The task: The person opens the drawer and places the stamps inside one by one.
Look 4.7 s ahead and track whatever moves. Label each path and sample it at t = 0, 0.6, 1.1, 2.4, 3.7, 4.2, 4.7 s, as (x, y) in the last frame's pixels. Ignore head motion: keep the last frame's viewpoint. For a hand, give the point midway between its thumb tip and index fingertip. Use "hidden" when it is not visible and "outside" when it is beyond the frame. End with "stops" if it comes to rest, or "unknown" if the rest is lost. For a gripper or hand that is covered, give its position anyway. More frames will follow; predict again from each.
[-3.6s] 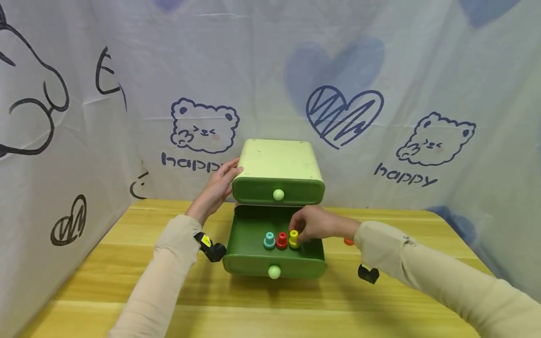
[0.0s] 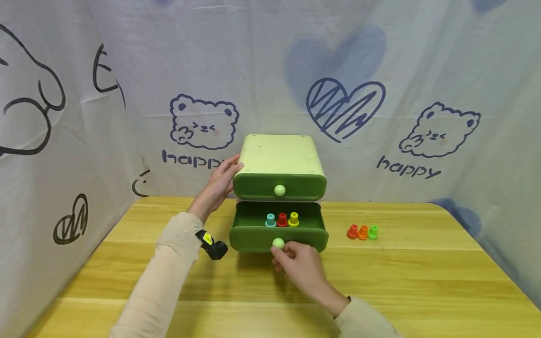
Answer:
green drawer with round knob: (278, 237) (279, 221) (279, 213) (278, 210) (279, 215) stops
right hand: (271, 249) (272, 230) (273, 224) (273, 218) (274, 236) (274, 239) (275, 243)

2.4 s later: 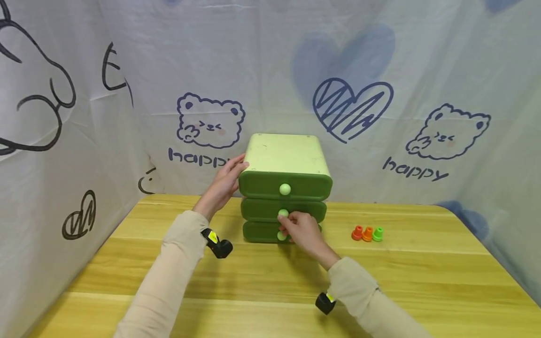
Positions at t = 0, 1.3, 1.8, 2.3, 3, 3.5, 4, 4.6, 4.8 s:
green drawer with round knob: (279, 232) (281, 232) (281, 234) (281, 237) (281, 240) (281, 247) (282, 254) (281, 263) (282, 265)
right hand: (278, 218) (279, 236) (279, 239) (279, 243) (278, 246) (279, 255) (280, 266) (279, 277) (279, 280)

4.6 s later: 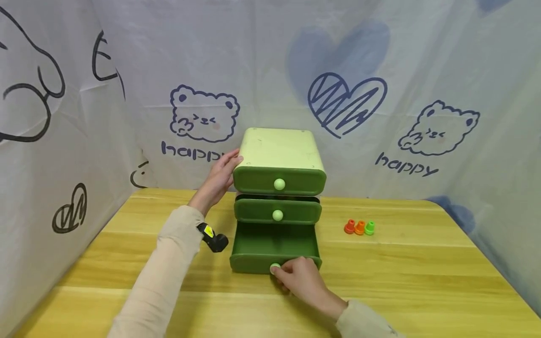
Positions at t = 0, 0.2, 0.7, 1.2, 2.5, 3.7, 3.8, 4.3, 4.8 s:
green stamp: (370, 228) (370, 228) (370, 228) (370, 228) (370, 228) (336, 223) (328, 224) (305, 229) (289, 235)
right hand: (273, 270) (273, 273) (272, 279) (316, 241) (365, 221) (328, 216) (320, 219) (299, 222) (283, 230)

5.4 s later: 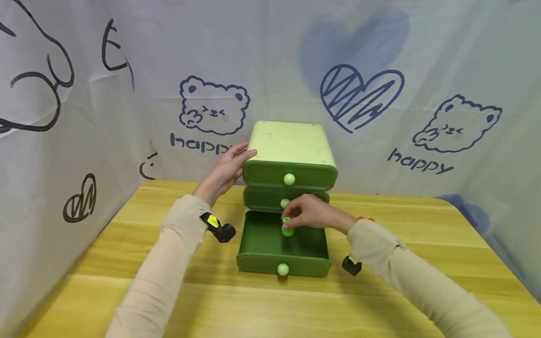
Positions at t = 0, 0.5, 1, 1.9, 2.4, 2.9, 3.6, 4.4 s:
green stamp: (287, 226) (278, 237) (277, 240) (269, 244) stops
right hand: (281, 222) (271, 231) (272, 237) (265, 239) (277, 236) (311, 217) (362, 208) (361, 220)

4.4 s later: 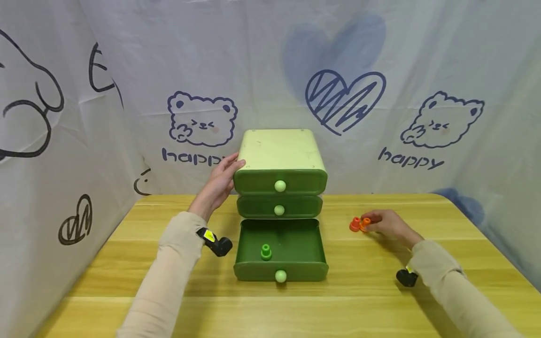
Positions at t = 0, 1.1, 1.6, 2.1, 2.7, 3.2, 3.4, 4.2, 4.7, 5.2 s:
orange stamp: (365, 224) (367, 213) (353, 213) (340, 221) (319, 231) (305, 243) (300, 245) (286, 250) stops
right hand: (356, 221) (358, 208) (344, 209) (333, 219) (313, 229) (300, 242) (295, 243) (283, 246) stops

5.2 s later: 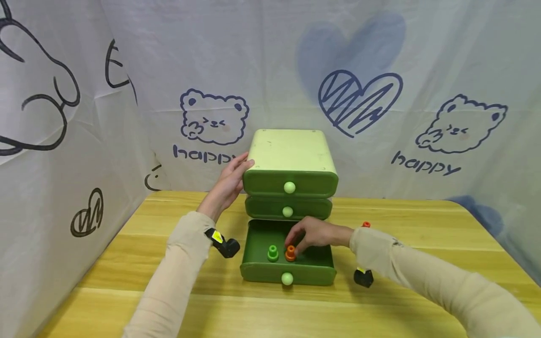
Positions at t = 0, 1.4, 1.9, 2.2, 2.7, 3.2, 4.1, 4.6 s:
red-orange stamp: (366, 225) (366, 225) (366, 225) (367, 229) (366, 229) (366, 229) (354, 230) (342, 233)
right hand: (288, 246) (348, 211) (359, 217) (358, 221) (356, 225) (356, 226) (343, 227) (333, 231)

